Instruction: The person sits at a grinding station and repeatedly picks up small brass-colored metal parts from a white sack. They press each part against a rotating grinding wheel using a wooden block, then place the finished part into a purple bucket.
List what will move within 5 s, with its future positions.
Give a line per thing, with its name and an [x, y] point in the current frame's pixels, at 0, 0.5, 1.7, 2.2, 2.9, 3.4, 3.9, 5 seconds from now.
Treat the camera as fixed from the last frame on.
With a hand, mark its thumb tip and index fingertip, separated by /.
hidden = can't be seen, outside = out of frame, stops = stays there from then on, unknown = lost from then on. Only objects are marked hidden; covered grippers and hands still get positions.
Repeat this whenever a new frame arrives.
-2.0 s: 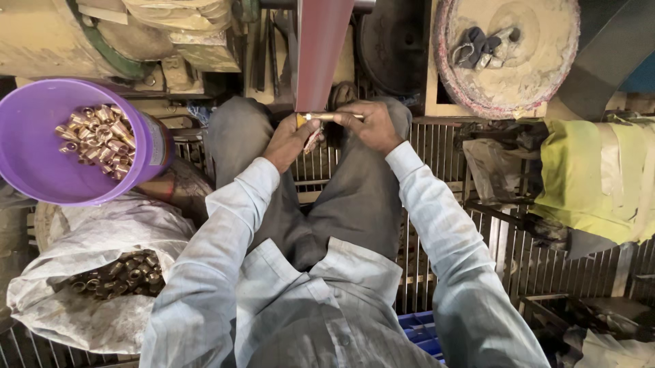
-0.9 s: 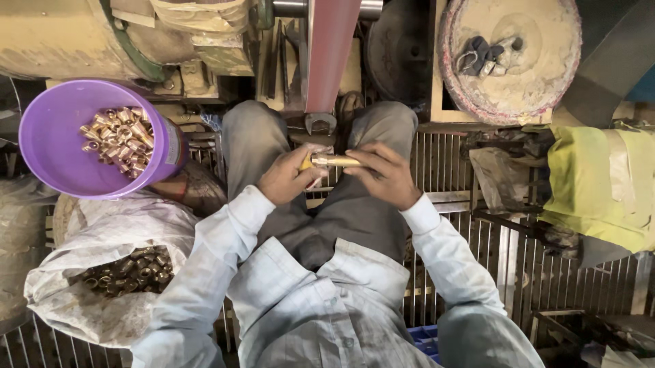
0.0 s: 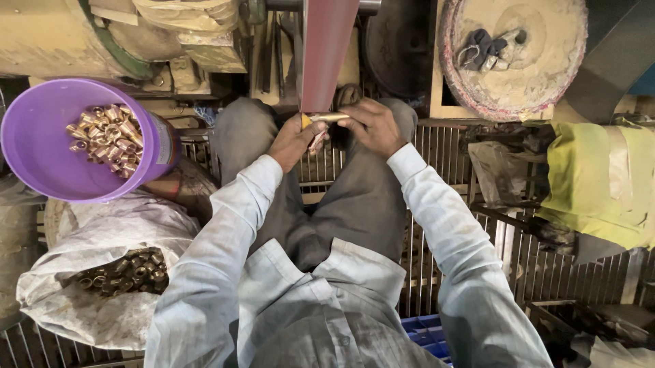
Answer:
brass holding rod: [337, 118] [338, 118] [336, 121] [337, 118] [331, 119] [339, 122] [325, 222] [268, 254]
yellow-edged wooden block: [307, 123] [308, 123] [307, 125] [306, 124] [305, 124] [303, 128] [280, 214] [190, 245]
small brass fitting: [316, 118] [317, 118] [316, 119] [316, 118] [314, 119] [312, 123] [296, 213] [183, 238]
left hand: [322, 123]/[325, 124] [323, 123]/[326, 125] [323, 127]/[327, 128] [323, 124]/[326, 122] [322, 124]/[324, 123] [320, 129]/[325, 126] [304, 230]/[306, 197] [159, 230]/[189, 221]
right hand: [341, 123]/[341, 108] [339, 114]/[352, 122] [343, 125]/[343, 114] [341, 126]/[340, 111] [337, 114]/[339, 124] [335, 111]/[339, 137] [325, 235]/[326, 213] [275, 271]/[281, 253]

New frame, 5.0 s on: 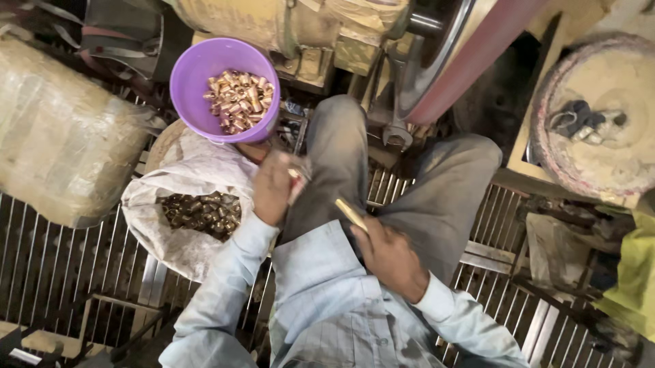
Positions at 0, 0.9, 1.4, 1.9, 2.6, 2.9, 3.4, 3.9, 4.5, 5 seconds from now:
brass holding rod: [353, 216] [366, 223] [357, 230] [371, 242] [414, 262] [411, 238] [400, 236] [404, 233] [429, 227] [420, 219]
yellow-edged wooden block: [297, 181] hidden hidden [298, 231] [362, 226] [363, 223] [363, 226] [365, 223] [327, 199] [388, 210]
small brass fitting: hidden hidden hidden [324, 237] [390, 234] [387, 230] [385, 225] [387, 221] [412, 214] [401, 212]
left hand: [283, 156]/[301, 162] [216, 204]/[212, 210] [208, 212]/[207, 214] [319, 245]/[327, 230] [382, 243]/[392, 232] [384, 243]/[392, 228] [382, 237]/[394, 224] [385, 231]/[395, 213] [333, 207]/[328, 186] [394, 223]/[397, 207]
right hand: [355, 232]/[364, 220] [368, 239]/[360, 232] [355, 244]/[355, 234] [354, 253]/[349, 228] [388, 251]/[402, 230] [412, 247]/[421, 227] [401, 250]/[413, 229] [399, 241]/[407, 226] [420, 233]/[434, 220] [421, 225]/[429, 213]

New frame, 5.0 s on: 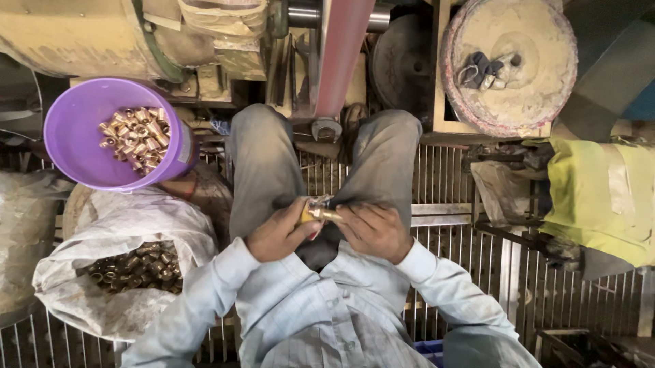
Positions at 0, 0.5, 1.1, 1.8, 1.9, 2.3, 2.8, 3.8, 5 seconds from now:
brass holding rod: [335, 216] [345, 142] [341, 119] [342, 119] [344, 118] [349, 118] [339, 120] [348, 167] [342, 123]
yellow-edged wooden block: [307, 214] [318, 142] [317, 123] [317, 123] [318, 122] [319, 123] [319, 124] [318, 168] [318, 125]
small brass fitting: [318, 213] [329, 140] [326, 119] [326, 118] [325, 117] [328, 117] [328, 119] [330, 165] [326, 122]
left hand: [316, 225]/[317, 207] [329, 148]/[335, 138] [328, 124]/[334, 127] [329, 123]/[334, 121] [328, 122]/[334, 121] [330, 122]/[336, 122] [331, 124]/[336, 123] [330, 176]/[332, 155] [330, 127]/[335, 125]
right hand: [339, 220]/[340, 207] [349, 146]/[350, 133] [345, 124]/[346, 113] [343, 124]/[341, 113] [343, 125]/[340, 114] [344, 124]/[345, 115] [343, 121]/[347, 128] [354, 172]/[355, 157] [343, 128]/[345, 119]

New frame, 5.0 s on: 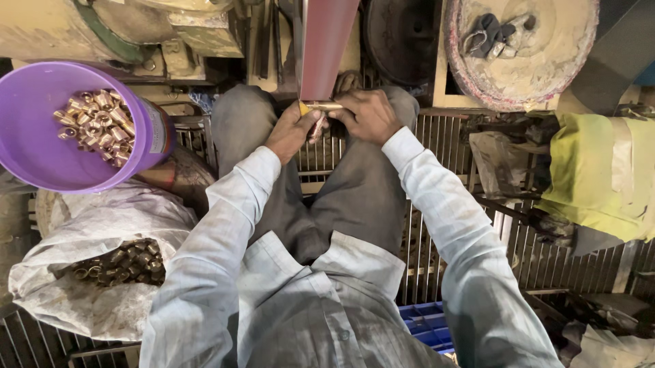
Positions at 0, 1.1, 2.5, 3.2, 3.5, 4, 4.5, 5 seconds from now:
brass holding rod: [333, 106] [326, 105] [329, 106] [327, 104] [326, 105] [341, 143] [297, 222] [272, 232]
yellow-edged wooden block: [305, 109] [304, 109] [303, 110] [303, 108] [302, 108] [301, 141] [264, 217] [168, 204]
small brass fitting: [314, 105] [313, 104] [311, 104] [311, 103] [311, 104] [313, 139] [278, 215] [162, 199]
left hand: [318, 112]/[324, 109] [317, 110]/[324, 108] [315, 112]/[321, 109] [317, 111]/[321, 107] [316, 112]/[321, 108] [314, 148]/[319, 126] [274, 220]/[286, 200] [148, 194]/[168, 185]
right hand: [334, 113]/[335, 102] [330, 107]/[335, 112] [334, 112]/[337, 99] [334, 107]/[333, 100] [334, 100]/[338, 113] [342, 153]/[338, 152] [303, 232]/[297, 240] [277, 246]/[278, 231]

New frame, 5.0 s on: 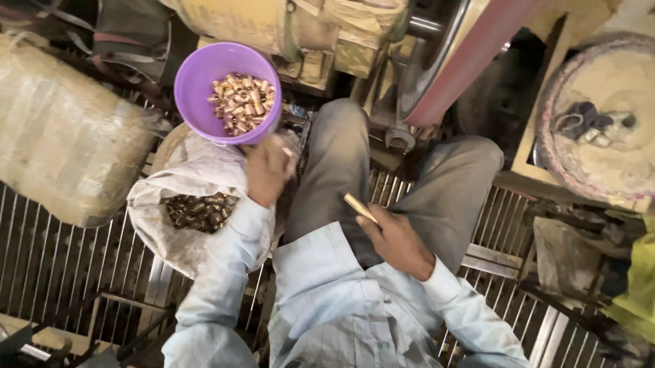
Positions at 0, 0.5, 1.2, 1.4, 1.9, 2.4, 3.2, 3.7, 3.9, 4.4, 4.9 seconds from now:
brass holding rod: [360, 209] [369, 216] [368, 222] [367, 223] [350, 231] [381, 234] [383, 237] [389, 228] [393, 225] [386, 230] [379, 228]
yellow-edged wooden block: [289, 156] hidden hidden hidden [288, 231] [314, 232] [355, 235] [347, 213] [336, 199] [375, 213] [373, 212]
small brass fitting: hidden hidden hidden hidden [306, 218] [366, 227] [371, 230] [373, 216] [377, 215] [378, 225] [371, 222]
left hand: [282, 141]/[293, 143] [184, 99]/[184, 101] [226, 192]/[215, 191] [226, 190]/[212, 185] [305, 225]/[300, 208] [363, 233]/[370, 219] [367, 237]/[378, 222] [363, 221]/[367, 188] [345, 192]/[348, 188] [376, 207]/[379, 215] [369, 199]/[368, 203]
right hand: [362, 221]/[364, 210] [370, 228]/[371, 220] [368, 234]/[372, 224] [366, 235]/[370, 222] [358, 243]/[359, 224] [389, 250]/[391, 231] [391, 249]/[393, 233] [386, 237]/[392, 218] [393, 233]/[400, 218] [391, 238]/[390, 223] [380, 227]/[376, 234]

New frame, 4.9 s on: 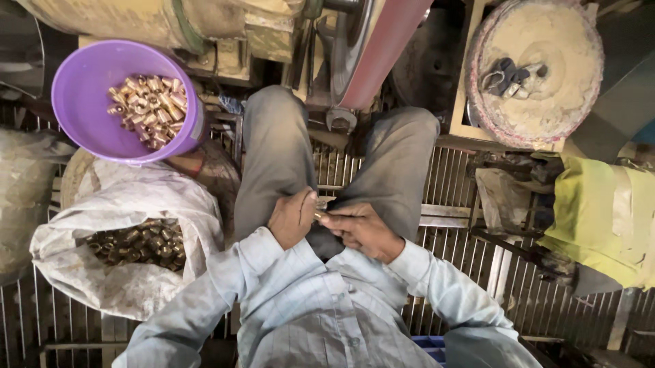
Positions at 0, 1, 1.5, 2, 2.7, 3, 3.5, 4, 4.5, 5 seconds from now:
brass holding rod: [327, 220] [365, 213] [376, 157] [370, 112] [371, 110] [373, 112] [363, 110] [375, 112] [376, 130] [369, 110]
yellow-edged wooden block: [318, 204] [329, 210] [339, 154] [341, 114] [341, 111] [340, 112] [341, 111] [342, 111] [338, 130] [341, 112]
small brass fitting: [318, 216] [343, 207] [352, 152] [350, 110] [350, 106] [349, 107] [350, 107] [353, 108] [350, 127] [352, 108]
left hand: [311, 193]/[312, 196] [339, 223]/[340, 195] [352, 162]/[354, 152] [353, 116]/[358, 116] [353, 113]/[357, 113] [353, 112]/[357, 113] [355, 112]/[359, 113] [356, 113]/[360, 114] [351, 137]/[356, 120] [355, 115]/[359, 114]
right hand: [328, 220]/[326, 227] [367, 221]/[373, 206] [370, 164]/[376, 149] [371, 119]/[374, 105] [368, 117]/[372, 103] [368, 116]/[369, 106] [369, 111]/[368, 115] [372, 102]/[368, 114] [372, 138]/[377, 121] [371, 115]/[375, 104]

